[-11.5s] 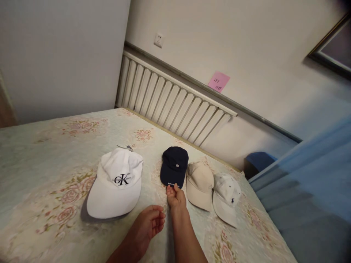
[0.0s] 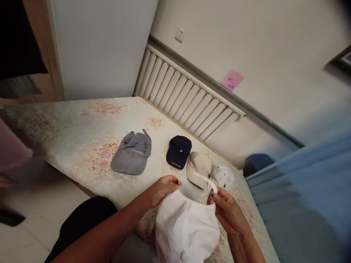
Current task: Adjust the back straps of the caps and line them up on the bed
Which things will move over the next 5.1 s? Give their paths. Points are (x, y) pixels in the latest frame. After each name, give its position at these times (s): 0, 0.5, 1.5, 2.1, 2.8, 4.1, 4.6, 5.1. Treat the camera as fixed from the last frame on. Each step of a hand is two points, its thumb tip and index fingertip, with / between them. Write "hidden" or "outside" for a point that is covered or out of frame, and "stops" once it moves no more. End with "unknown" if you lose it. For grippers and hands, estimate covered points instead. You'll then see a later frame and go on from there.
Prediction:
white cap with CK logo: (186, 229) (232, 241) outside outside outside (187, 253) (187, 251) (185, 241)
left hand: (180, 188)/(180, 185) (225, 198)/(222, 192) (226, 237)/(229, 234) (221, 243)/(231, 242) (199, 212)/(199, 205) (192, 228)/(195, 216) (197, 232)/(201, 219) (194, 218)/(199, 208)
right hand: (214, 193)/(213, 194) (272, 211)/(267, 210) (231, 241)/(226, 238) (226, 242)/(222, 248) outside/(219, 260) (199, 243)/(196, 250) (201, 246)/(198, 255) (193, 249)/(194, 260)

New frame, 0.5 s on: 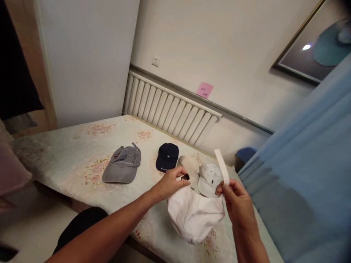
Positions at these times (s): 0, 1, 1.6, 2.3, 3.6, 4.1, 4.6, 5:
white cap with CK logo: (195, 213) (190, 255) (186, 259) (176, 240) (165, 234) (165, 232) (165, 226) (166, 227)
left hand: (189, 183)/(188, 179) (193, 214)/(196, 211) (190, 219)/(197, 216) (174, 200)/(176, 195) (169, 214)/(172, 204) (173, 215)/(178, 206) (170, 205)/(175, 197) (170, 201)/(176, 190)
right hand: (222, 184)/(221, 185) (198, 216)/(195, 216) (193, 217)/(191, 223) (195, 236)/(193, 235) (176, 226)/(174, 232) (177, 226)/(175, 235) (173, 234)/(175, 242) (183, 230)/(181, 238)

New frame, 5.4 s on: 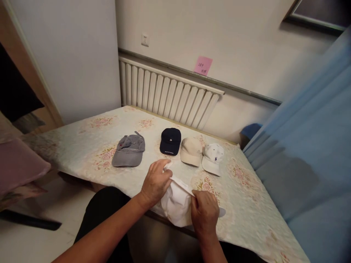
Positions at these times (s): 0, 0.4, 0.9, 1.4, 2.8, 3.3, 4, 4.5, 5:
white cap with CK logo: (176, 202) (178, 203) (177, 211) (177, 210) (179, 216) (179, 219) (180, 207) (185, 194) (180, 200)
left hand: (169, 177)/(171, 178) (169, 183)/(171, 187) (175, 187)/(179, 185) (174, 187)/(175, 165) (186, 192)/(188, 181) (188, 199)/(188, 188) (180, 196)/(183, 183) (177, 196)/(177, 201) (171, 191)/(170, 199)
right hand: (195, 195)/(191, 195) (199, 198)/(195, 200) (198, 198)/(194, 200) (200, 199)/(197, 202) (189, 204)/(194, 202) (192, 197)/(194, 200) (197, 208)/(193, 210) (200, 203)/(195, 207) (196, 207)/(191, 211)

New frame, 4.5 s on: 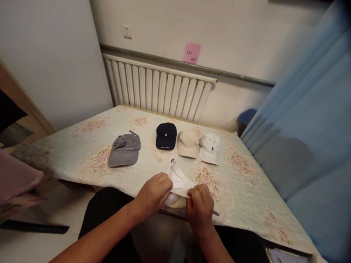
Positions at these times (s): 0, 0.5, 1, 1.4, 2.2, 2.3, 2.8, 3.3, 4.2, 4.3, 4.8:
white cap with CK logo: (177, 186) (172, 193) (175, 193) (182, 189) (185, 168) (181, 165) (183, 172) (184, 177) (180, 177) stops
left hand: (170, 189)/(170, 194) (163, 185)/(162, 193) (171, 183)/(169, 188) (177, 172)/(177, 174) (180, 169)/(182, 170) (187, 170)/(189, 172) (179, 169)/(181, 168) (181, 176)/(179, 170) (183, 183)/(183, 177) (184, 182)/(184, 177) (183, 179)/(183, 176)
right hand: (193, 193)/(188, 197) (189, 198)/(184, 202) (190, 197)/(185, 194) (197, 181)/(192, 180) (196, 167)/(192, 167) (193, 168)/(189, 169) (190, 187)/(187, 184) (189, 195)/(186, 192) (186, 182)/(186, 188) stops

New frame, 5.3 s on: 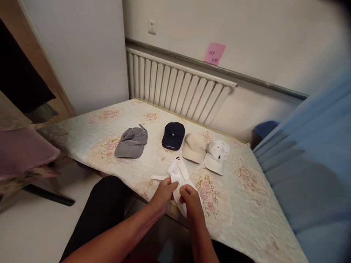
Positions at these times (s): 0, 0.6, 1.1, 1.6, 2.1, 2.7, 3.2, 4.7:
white cap with CK logo: (181, 182) (181, 182) (181, 186) (180, 187) (176, 189) (175, 191) (175, 187) (170, 209)
left hand: (180, 183)/(180, 183) (178, 181)/(178, 182) (169, 177)/(170, 184) (171, 181)/(174, 183) (174, 176)/(166, 179) (173, 174)/(171, 175) (168, 175)/(166, 177) (183, 188)/(177, 191)
right hand: (181, 188)/(180, 194) (178, 196)/(178, 193) (179, 204)/(177, 198) (181, 202)/(178, 201) (183, 199)/(182, 205) (175, 203)/(175, 198) (180, 200)/(176, 203) (194, 191)/(189, 196)

